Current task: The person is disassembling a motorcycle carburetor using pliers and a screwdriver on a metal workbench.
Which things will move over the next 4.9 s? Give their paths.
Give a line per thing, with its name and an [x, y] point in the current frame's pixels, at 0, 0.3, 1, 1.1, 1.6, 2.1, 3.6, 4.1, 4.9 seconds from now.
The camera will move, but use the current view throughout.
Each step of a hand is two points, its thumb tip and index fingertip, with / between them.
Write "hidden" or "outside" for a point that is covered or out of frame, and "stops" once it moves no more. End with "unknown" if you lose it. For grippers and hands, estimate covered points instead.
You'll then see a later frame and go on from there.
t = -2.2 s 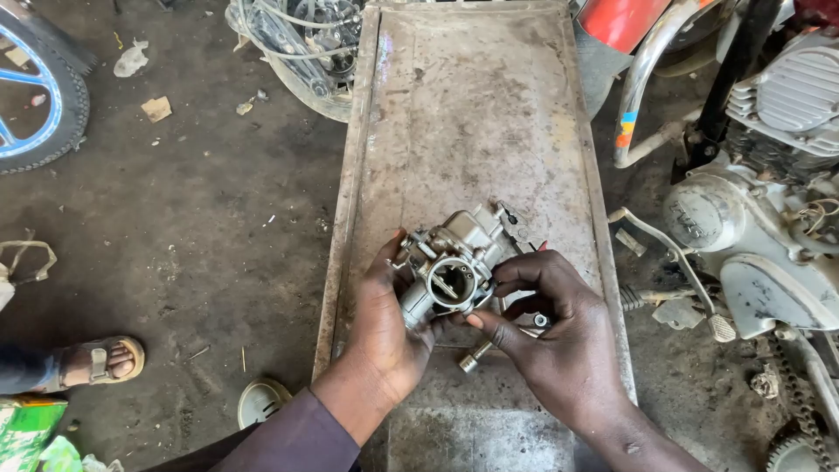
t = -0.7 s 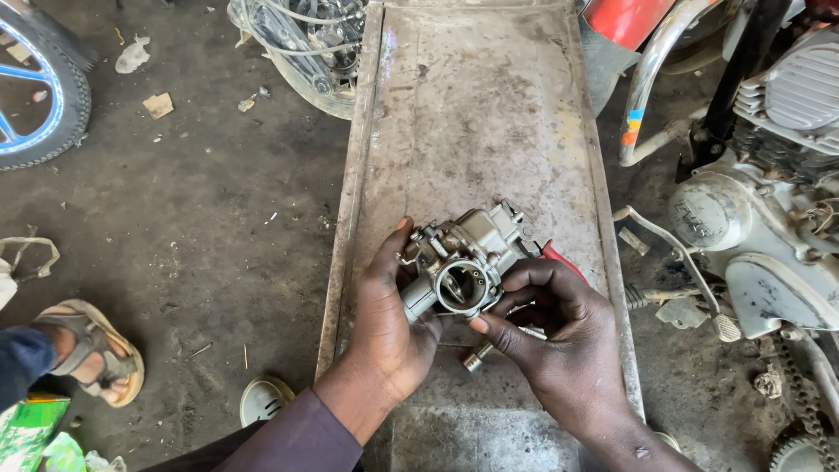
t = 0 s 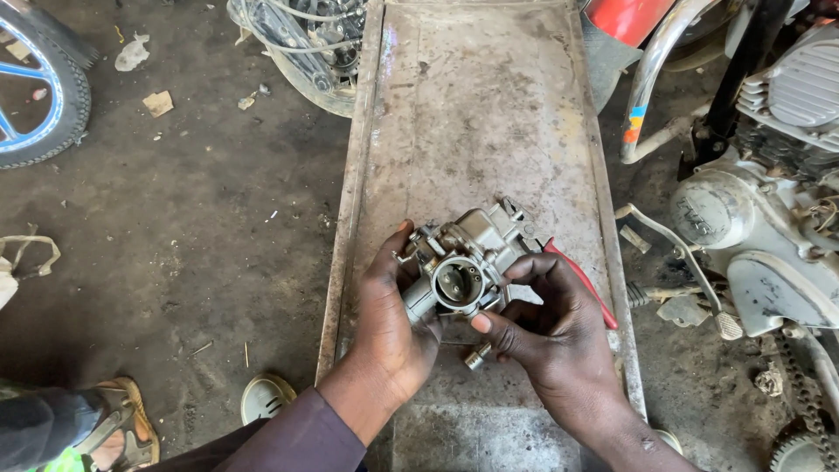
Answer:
silver metal carburetor: [460, 266] [460, 264] [457, 265] [457, 264] [450, 263] [450, 265] [443, 258] stops
left hand: [408, 228]/[427, 238] [407, 226]/[440, 239] [406, 232]/[423, 240] [405, 230]/[427, 239] [401, 230]/[423, 239] [401, 238]/[412, 239] [391, 239]/[414, 244] stops
right hand: [474, 320]/[512, 283] [476, 319]/[515, 280] [474, 319]/[514, 268] [477, 321]/[511, 269] [466, 320]/[505, 282] [466, 318]/[500, 284] [466, 311]/[496, 285] [468, 312]/[489, 296] [468, 308]/[492, 270]

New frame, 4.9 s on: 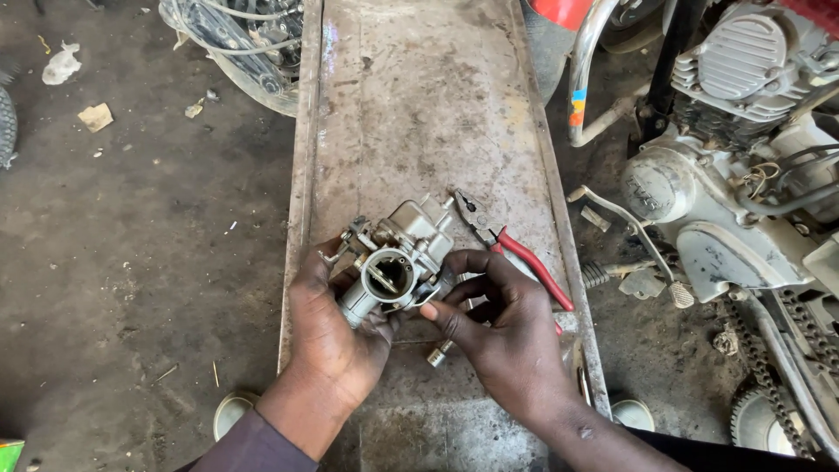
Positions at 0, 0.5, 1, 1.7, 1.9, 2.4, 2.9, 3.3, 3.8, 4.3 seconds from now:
silver metal carburetor: [395, 258] [395, 259] [397, 263] [400, 262] [400, 263] [404, 260] [388, 256] [371, 255] [372, 253] [378, 259]
black-handled screwdriver: hidden [582, 393] [582, 393] [582, 393] [582, 393] [582, 393] [582, 393] [582, 393] [582, 393] [592, 437]
left hand: [337, 244]/[361, 244] [334, 243]/[360, 240] [337, 246]/[361, 242] [339, 245]/[376, 242] [338, 249]/[363, 248] [349, 239]/[357, 239] [344, 237]/[348, 235] [310, 251]/[322, 248] [317, 255]/[336, 248] [318, 252]/[331, 251]
right hand: [420, 308]/[442, 267] [425, 309]/[430, 323] [428, 309]/[441, 339] [428, 309]/[431, 337] [426, 309]/[432, 276] [456, 287]/[461, 256] [469, 274]/[448, 262] [525, 239]/[511, 240] [546, 353]/[561, 356] [568, 379]/[577, 375]

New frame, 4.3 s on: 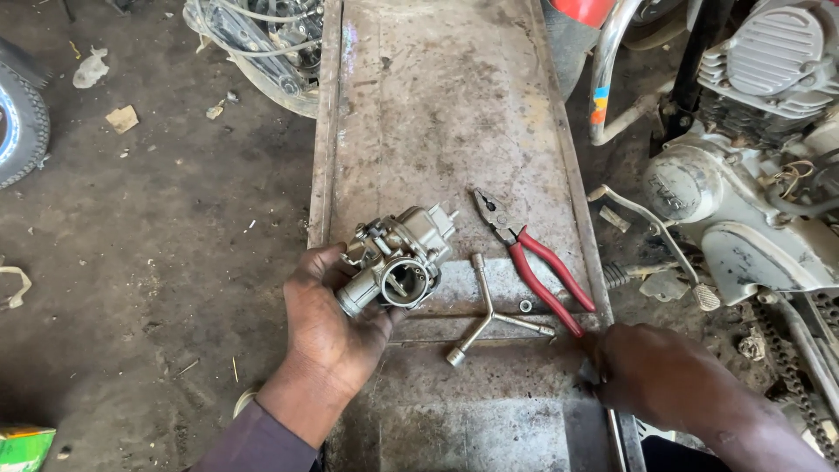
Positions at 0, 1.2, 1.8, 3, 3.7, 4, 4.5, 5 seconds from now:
silver metal carburetor: [397, 258] [398, 269] [407, 269] [424, 301] [430, 273] [421, 270] [383, 259] [364, 250]
black-handled screwdriver: [616, 441] hidden [560, 394] [516, 284] [536, 258] [511, 266] [479, 274] [466, 262]
left hand: [338, 252]/[351, 250] [338, 257]/[351, 256] [354, 252]/[363, 253] [380, 254]/[389, 262] [384, 238]/[407, 237] [390, 241]/[409, 237] [398, 248]/[363, 200] [334, 214]/[366, 213]
right hand: [588, 381]/[598, 378] [599, 365]/[626, 426] [594, 263]/[567, 294] [470, 282]/[479, 290] [484, 278]/[484, 293] [461, 307]/[474, 306] [464, 313]/[438, 279] [483, 299]/[444, 275]

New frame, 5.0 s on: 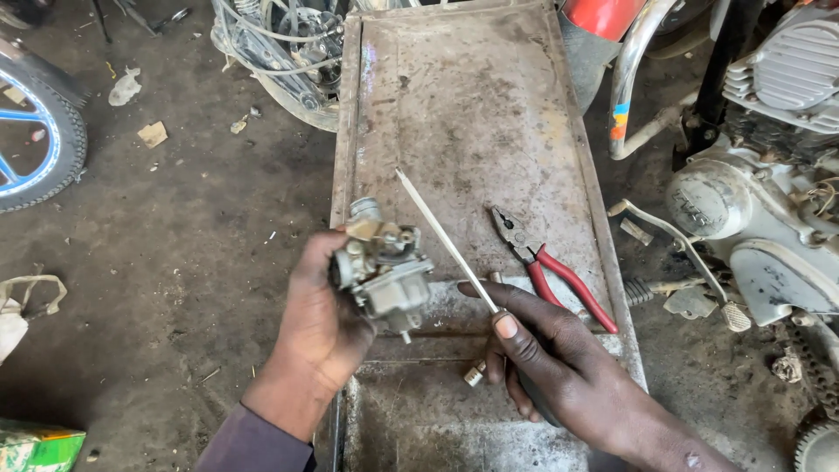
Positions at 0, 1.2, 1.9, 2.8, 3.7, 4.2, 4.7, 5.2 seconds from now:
silver metal carburetor: [381, 269] [354, 256] [362, 256] [368, 256] [373, 253] [372, 253] [372, 250] [373, 244]
black-handled screwdriver: [482, 296] [499, 316] [507, 323] [514, 324] [512, 325] [512, 322] [514, 317] [522, 311]
left hand: [353, 235]/[384, 232] [370, 233]/[338, 218] [387, 250]/[356, 219] [393, 248]/[364, 213] [400, 254]/[374, 219] [399, 256]/[375, 221] [399, 254]/[375, 220] [404, 273]/[372, 221]
right hand: [500, 321]/[460, 295] [535, 348]/[497, 317] [543, 357]/[505, 322] [546, 349]/[506, 321] [532, 345]/[512, 352] [529, 349]/[508, 319] [537, 346]/[525, 302] [558, 328]/[523, 307]

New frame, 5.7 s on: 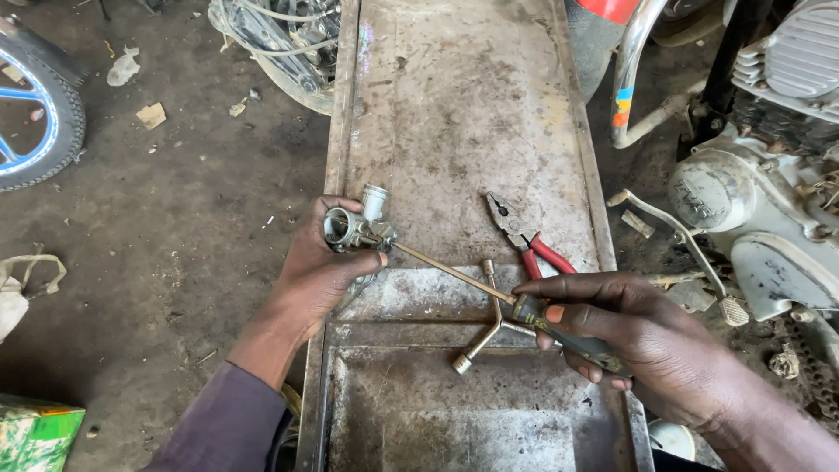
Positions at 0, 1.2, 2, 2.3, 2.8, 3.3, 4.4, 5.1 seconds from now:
right hand: [548, 322]/[515, 296] [540, 323]/[513, 293] [547, 313]/[517, 297] [554, 304]/[554, 314] [539, 329]/[515, 288] [543, 311]/[517, 290] [565, 297]/[565, 324] [566, 305]/[562, 327]

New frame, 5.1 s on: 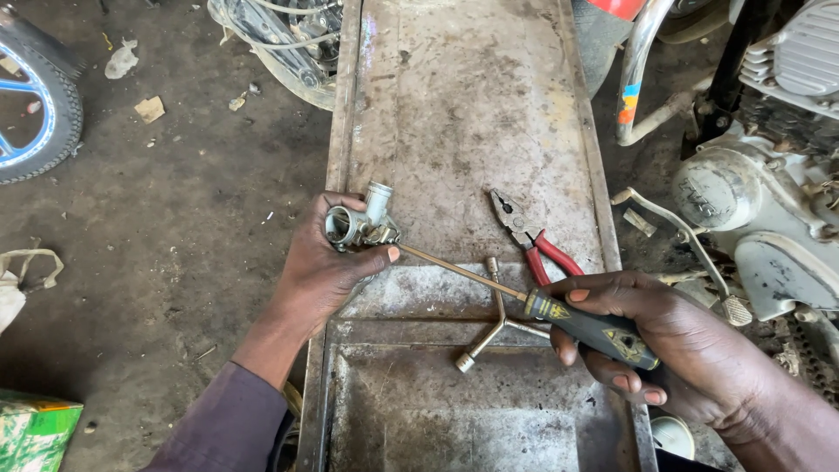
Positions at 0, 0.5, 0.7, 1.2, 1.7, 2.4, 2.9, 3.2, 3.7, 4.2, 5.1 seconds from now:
silver metal carburetor: [363, 227] [363, 226] [364, 226] [362, 227] [362, 226] [363, 225] [362, 225] [373, 234] [397, 247] [398, 245] [374, 214]
black-handled screwdriver: [527, 299] [527, 296] [525, 296] [517, 291] [516, 289] [517, 290] [549, 241] [569, 209] [542, 209] stops
red-handled pliers: [537, 246] [537, 246] [537, 246] [537, 246] [537, 246] [537, 246] [537, 246] [537, 246] [537, 246] [545, 250] [505, 320]
right hand: [573, 304]/[570, 327] [577, 292]/[581, 319] [572, 298]/[573, 318] [547, 329]/[528, 286] [553, 318]/[532, 285] [546, 326]/[526, 288] [573, 284]/[570, 244] [586, 256]/[584, 208] [575, 253]/[568, 201] [544, 280]/[578, 277] [546, 406]/[515, 386]

